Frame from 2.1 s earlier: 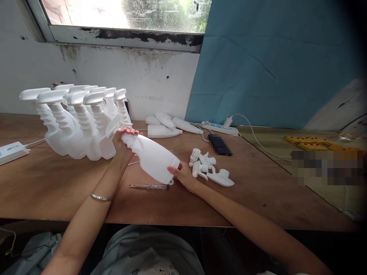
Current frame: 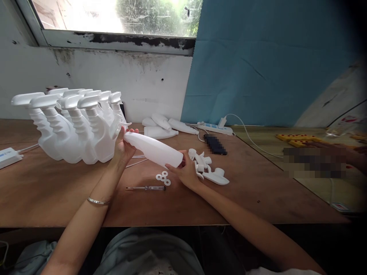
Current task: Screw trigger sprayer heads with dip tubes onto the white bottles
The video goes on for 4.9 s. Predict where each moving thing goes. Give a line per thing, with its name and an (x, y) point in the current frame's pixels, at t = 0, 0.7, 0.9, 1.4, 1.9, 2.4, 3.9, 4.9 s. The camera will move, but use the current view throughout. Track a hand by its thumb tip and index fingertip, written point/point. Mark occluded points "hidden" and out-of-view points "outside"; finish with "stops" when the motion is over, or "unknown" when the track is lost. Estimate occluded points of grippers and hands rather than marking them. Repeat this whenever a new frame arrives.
white plastic bottle: (155, 150) (155, 151) (156, 150) (155, 151) (153, 151) (154, 149) (169, 135) (168, 135)
white trigger sprayer head: (120, 128) (117, 131) (117, 128) (116, 131) (111, 130) (111, 127) (25, 63) (112, 134)
thin white dip tube: hidden hidden hidden hidden hidden hidden (108, 139) (141, 171)
left hand: (121, 125)/(126, 129) (124, 126)/(129, 130) (123, 129)/(130, 126) (123, 125)/(128, 130) (119, 125)/(124, 131) (121, 122)/(125, 129) (44, 87)/(30, 102) (123, 135)/(118, 142)
right hand: (166, 165)/(175, 156) (166, 165)/(175, 156) (167, 163)/(176, 156) (166, 165)/(175, 157) (166, 166)/(174, 157) (168, 164)/(175, 153) (178, 152)/(180, 148) (178, 152)/(179, 152)

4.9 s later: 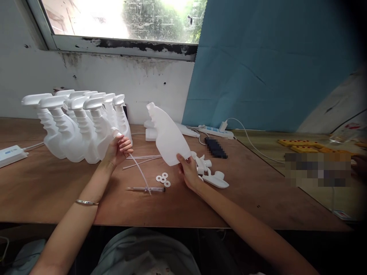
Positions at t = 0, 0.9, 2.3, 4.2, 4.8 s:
white plastic bottle: (169, 137) (168, 138) (169, 138) (207, 137) (190, 132)
white trigger sprayer head: (114, 134) (124, 134) (128, 131) stops
thin white dip tube: (141, 171) (145, 173) (134, 180) stops
left hand: (125, 136)/(120, 143) (128, 136)/(135, 138) (123, 133)/(132, 140) stops
right hand: (177, 154)/(179, 154) (177, 155)/(178, 155) (178, 154)/(178, 155) (182, 149)/(185, 147) (202, 137)/(203, 130)

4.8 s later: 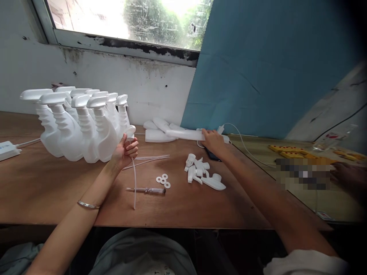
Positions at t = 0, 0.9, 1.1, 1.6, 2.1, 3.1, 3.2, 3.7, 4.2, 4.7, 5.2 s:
white plastic bottle: (190, 134) (180, 143) stops
white trigger sprayer head: (130, 131) (134, 134) (135, 135) (147, 142) (147, 160) (145, 169) (145, 169) (145, 160) (146, 161) stops
thin white dip tube: (135, 180) (144, 181) (162, 172) (170, 157) (188, 158) (187, 165) (187, 165) (186, 164) (186, 166) (186, 170) (186, 171)
left hand: (126, 134)/(134, 138) (133, 136)/(142, 141) (137, 137)/(146, 140) (151, 151)/(159, 153) (152, 157)/(156, 159) (147, 173)/(152, 168) (147, 173)/(152, 169) (155, 171)/(154, 164) (155, 171)/(158, 163) (157, 173)/(158, 167) (154, 170)/(155, 168)
right hand: (201, 140)/(202, 133) (182, 142)/(184, 136) (155, 143)/(160, 146) (156, 149)/(156, 151) (161, 161)/(157, 161) (156, 171)/(153, 175) (155, 171)/(153, 175) (158, 166)/(155, 169) (156, 167)/(156, 169) (157, 168)/(159, 173) (154, 170)/(156, 173)

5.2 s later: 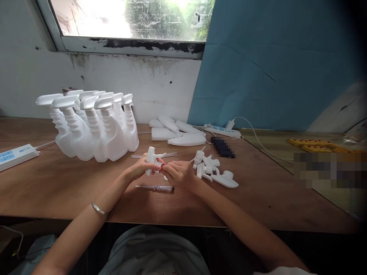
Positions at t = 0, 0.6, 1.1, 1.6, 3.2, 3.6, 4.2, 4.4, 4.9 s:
white trigger sprayer head: (153, 161) (153, 157) (132, 146) (134, 149) (147, 163) stops
thin white dip tube: (195, 168) (196, 162) (169, 142) (159, 158) (156, 158) stops
clear-handled screwdriver: (155, 188) (155, 188) (155, 188) (155, 188) (162, 180) (164, 178) (164, 177) (161, 179) (162, 183)
left hand: (162, 168)/(163, 166) (163, 167)/(163, 157) (139, 142)/(138, 145) (134, 142)/(138, 141) (154, 159)/(152, 163) (155, 161)/(154, 165) (154, 160)/(152, 165) stops
right hand: (162, 168)/(164, 171) (169, 159)/(171, 165) (158, 147)/(155, 147) (146, 163)/(145, 161) (161, 179)/(159, 182) (158, 180)/(162, 182) (158, 177)/(166, 183) (157, 178)/(163, 184) (157, 181)/(162, 187)

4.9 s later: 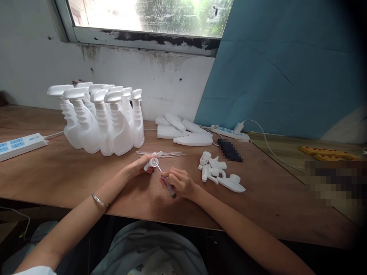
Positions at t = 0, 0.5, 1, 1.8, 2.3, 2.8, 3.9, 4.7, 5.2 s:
white trigger sprayer head: (153, 162) (152, 162) (152, 161) (151, 164) (151, 164) (150, 165) (151, 169) (152, 159) (149, 151)
clear-handled screwdriver: (167, 181) (173, 175) (173, 170) (172, 175) (173, 170) (177, 162) (176, 169) (178, 166) (190, 179)
white ring gasket: hidden hidden hidden hidden hidden (152, 166) (153, 171) (154, 178) (154, 178)
left hand: (160, 156)/(155, 161) (160, 158)/(155, 162) (159, 155)/(154, 161) (158, 160)/(153, 163) (159, 161)/(155, 162) (158, 163)/(155, 165) (159, 167)/(155, 169) (157, 160)/(155, 158) (155, 150)/(151, 150)
right hand: (163, 179)/(168, 186) (167, 172)/(173, 178) (168, 168)/(175, 172) (167, 173)/(172, 178) (167, 169)/(172, 173) (171, 161)/(178, 163) (170, 170)/(177, 169) (173, 161)/(180, 162) (179, 168)/(187, 175)

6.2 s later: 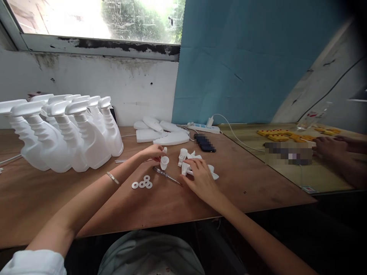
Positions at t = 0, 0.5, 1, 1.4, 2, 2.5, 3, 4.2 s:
white trigger sprayer head: (164, 159) (175, 156) (175, 150) (173, 150) (173, 150) (173, 150) (173, 150) hidden
thin white dip tube: (123, 161) (123, 161) (123, 161) (147, 158) (143, 159) (142, 161) (132, 164) hidden
pile of white sprayer heads: (194, 163) (188, 161) (185, 153) stops
bunch of thin white dip tubes: (122, 160) (122, 160) (122, 160) (147, 158) (143, 159) (142, 160) (132, 163) (132, 163)
white spray bottle with trigger head: (112, 129) (112, 129) (112, 129) (112, 129) (112, 129) (112, 129) (112, 129) (135, 142)
left hand: (167, 151)/(166, 152) (178, 150)/(176, 150) (174, 147)/(172, 144) (144, 159)/(142, 152) (135, 163)/(138, 162) (135, 163)/(138, 163) (101, 147)/(94, 134) (145, 140)/(147, 129)
right hand: (183, 174)/(183, 163) (182, 175)/(192, 153) (179, 162)/(190, 145) (158, 165)/(157, 153) (151, 153)/(158, 148) (150, 154)/(151, 151) (151, 155)/(152, 150) (152, 145)/(156, 137)

